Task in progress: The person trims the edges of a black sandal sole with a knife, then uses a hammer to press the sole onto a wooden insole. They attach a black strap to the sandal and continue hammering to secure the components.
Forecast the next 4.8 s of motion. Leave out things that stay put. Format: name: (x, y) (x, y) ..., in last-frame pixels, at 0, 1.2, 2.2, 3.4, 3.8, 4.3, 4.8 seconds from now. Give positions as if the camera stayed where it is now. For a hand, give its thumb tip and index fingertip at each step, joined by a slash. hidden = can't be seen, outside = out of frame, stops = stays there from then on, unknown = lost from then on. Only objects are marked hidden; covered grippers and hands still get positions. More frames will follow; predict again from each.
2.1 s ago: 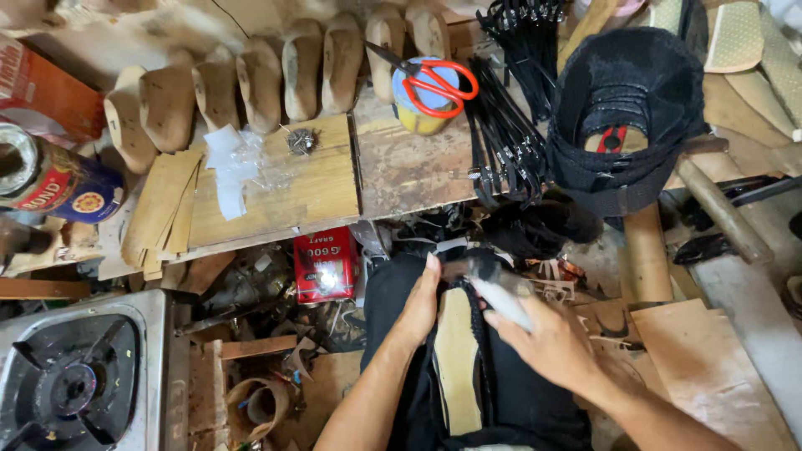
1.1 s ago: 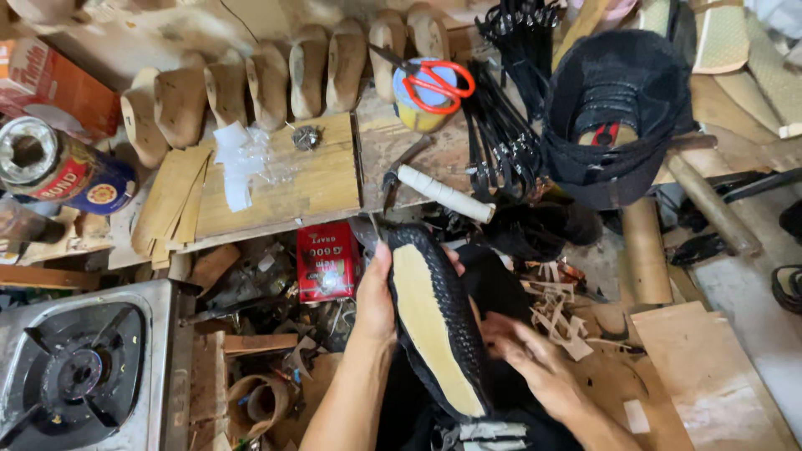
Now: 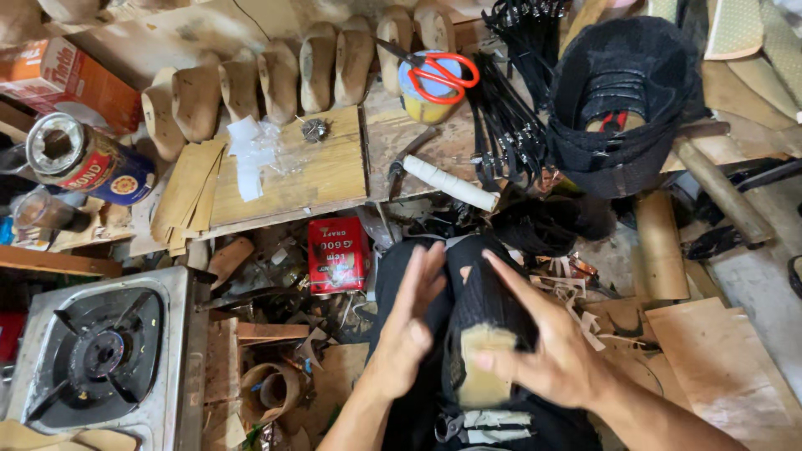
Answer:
black woven shoe on a wooden last: (486, 345) (483, 356) (434, 325) (446, 355) (456, 365) (426, 320) (463, 287)
metal pincers with white handles: (484, 425) hidden hidden (502, 358) (503, 340) (558, 370) (500, 363)
left hand: (429, 335)/(425, 254) (493, 318)/(488, 273) (424, 271)/(414, 235) (453, 318)/(445, 271) (458, 329)/(457, 277) (432, 333)/(416, 252) (436, 316)/(440, 270)
right hand: (483, 359)/(491, 261) (506, 301)/(508, 284) (471, 429)/(466, 408) (512, 381)/(490, 369) (499, 349)/(497, 351) (556, 384)/(543, 364) (500, 374)/(486, 372)

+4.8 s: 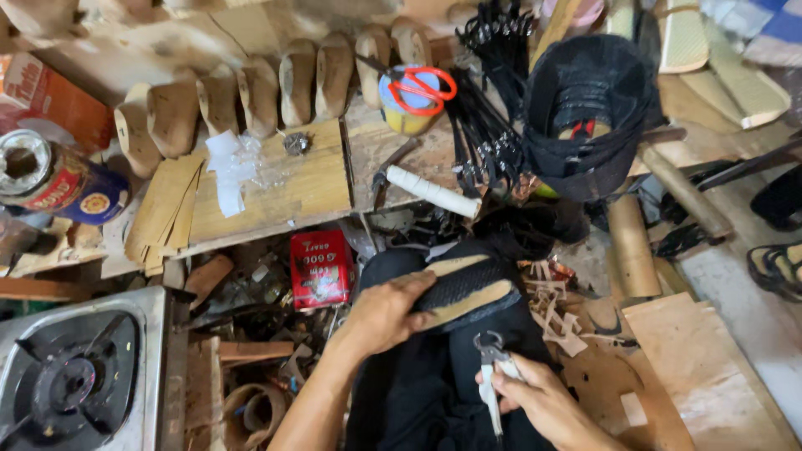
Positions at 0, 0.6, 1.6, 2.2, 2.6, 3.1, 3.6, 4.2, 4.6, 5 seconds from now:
black woven shoe on a wooden last: (454, 291) (451, 284) (455, 271) (446, 279) (443, 273) (442, 271) (458, 283) (440, 290) (438, 296) (432, 299)
metal pincers with white handles: (493, 365) (468, 331) (484, 304) (442, 349) (439, 333) (447, 314) (456, 360) (466, 347) (448, 350) (441, 350)
left hand: (429, 320)/(431, 275) (433, 313)/(433, 284) (443, 288)/(446, 256) (405, 309)/(404, 283) (415, 307)/(409, 286) (406, 306)/(414, 267) (491, 262)/(496, 237) (407, 325)/(399, 300) (408, 345)/(414, 307) (402, 346)/(408, 306)
right hand: (494, 376)/(479, 374) (468, 339)/(465, 315) (480, 317)/(490, 315) (449, 363)/(432, 356) (438, 342)/(442, 340) (442, 324)/(453, 327) (455, 368)/(470, 369) (471, 362)/(460, 342) (453, 367)/(447, 325) (449, 370)/(445, 330)

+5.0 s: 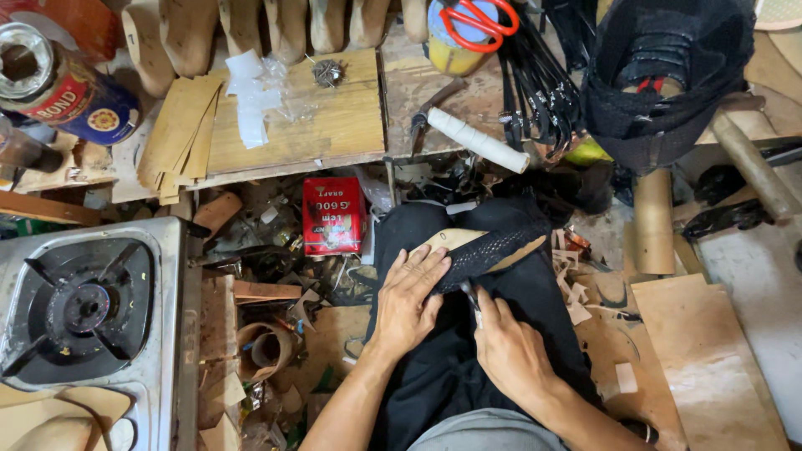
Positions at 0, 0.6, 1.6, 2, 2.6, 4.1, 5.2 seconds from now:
black woven shoe on a wooden last: (474, 254) (483, 250) (506, 242) (509, 237) (503, 245) (487, 235) (476, 233)
metal pincers with white handles: (475, 307) (503, 295) (523, 280) (531, 276) (554, 276) (520, 252) (502, 263)
left hand: (436, 299)/(449, 259) (463, 279)/(475, 241) (493, 263)/(499, 223) (506, 249)/(507, 218) (499, 251)/(504, 213) (434, 265)/(431, 228) (420, 257)/(428, 229)
right hand: (482, 326)/(481, 287) (502, 309)/(493, 282) (522, 297)/(506, 283) (532, 286)/(532, 276) (547, 270)/(550, 265) (513, 256)/(519, 259) (496, 273)/(496, 272)

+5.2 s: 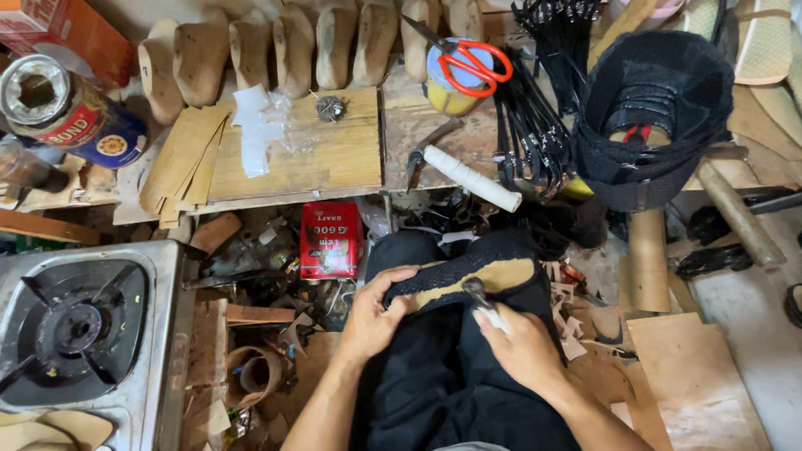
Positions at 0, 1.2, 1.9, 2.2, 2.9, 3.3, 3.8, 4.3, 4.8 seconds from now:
black woven shoe on a wooden last: (461, 278) (498, 370) (480, 371) (466, 361) (449, 341) (452, 346) (495, 377) (498, 402) (496, 398)
metal pincers with white handles: (486, 308) (535, 340) (526, 326) (493, 230) (351, 94) (476, 304) (527, 343) (533, 368) (535, 365)
left hand: (405, 300)/(414, 273) (496, 285)/(508, 293) (458, 278)/(478, 292) (432, 268)/(454, 281) (418, 252)/(442, 265) (424, 261)/(445, 274) (480, 283)/(496, 300) (496, 316)/(506, 328) (494, 324)/(499, 328)
right hand: (480, 319)/(481, 317) (559, 365)/(532, 320) (528, 340)/(518, 308) (498, 238)/(488, 213) (364, 101)/(355, 86) (480, 320)/(467, 317) (521, 354)/(529, 370) (539, 390)/(551, 389) (532, 381)/(528, 381)

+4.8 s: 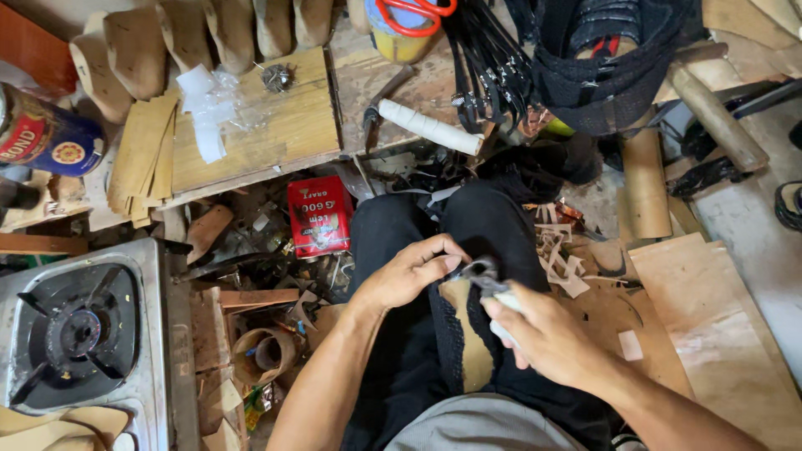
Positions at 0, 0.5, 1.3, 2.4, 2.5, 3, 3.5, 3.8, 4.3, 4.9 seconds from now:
metal pincers with white handles: (497, 296) (596, 350) (487, 279) (499, 277) (497, 279) (494, 286) (491, 296) (485, 287) stops
left hand: (455, 263)/(463, 266) (449, 251)/(458, 256) (463, 288)/(471, 233) (473, 274)/(478, 232) (470, 278)/(477, 232) (464, 269)/(472, 240) (455, 278)/(467, 248) (459, 284)/(472, 249) (464, 295)/(465, 247) (460, 269)/(465, 244)
right hand: (495, 311)/(494, 312) (542, 326)/(529, 313) (526, 308)/(495, 262) (518, 309)/(502, 253) (520, 307)/(507, 253) (503, 317)/(497, 266) (495, 313)/(498, 280) (485, 298)/(498, 300) (480, 294)/(493, 296) (482, 293)/(492, 291)

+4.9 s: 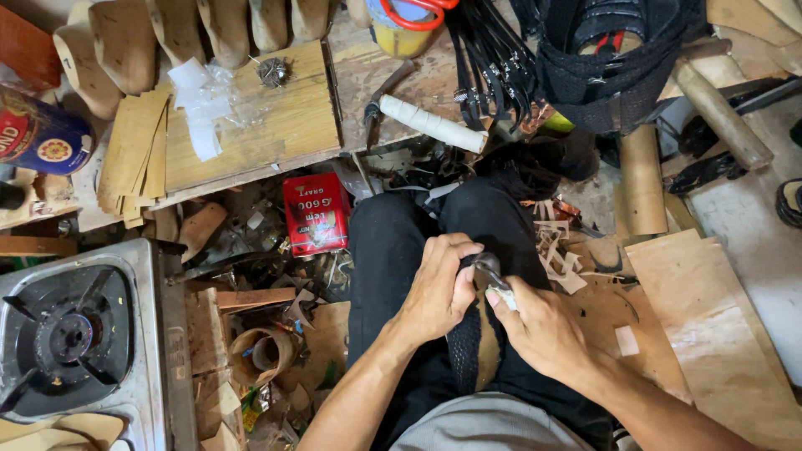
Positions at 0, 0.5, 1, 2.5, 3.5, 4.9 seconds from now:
black woven shoe on a wooden last: (474, 331) (479, 333) (474, 330) (457, 320) (455, 319) (414, 283)
metal pincers with white handles: (497, 284) (501, 287) (490, 299) (481, 297) (491, 289) (420, 326)
left hand: (471, 272)/(476, 245) (468, 271)/(479, 248) (465, 267)/(476, 247) (434, 257)/(444, 238) (413, 262)/(437, 235) (386, 309)/(380, 275)
right hand: (492, 295)/(500, 292) (495, 298)/(505, 297) (489, 308)/(500, 305) (484, 312)/(495, 308) (473, 291)/(472, 278) (427, 335)/(416, 293)

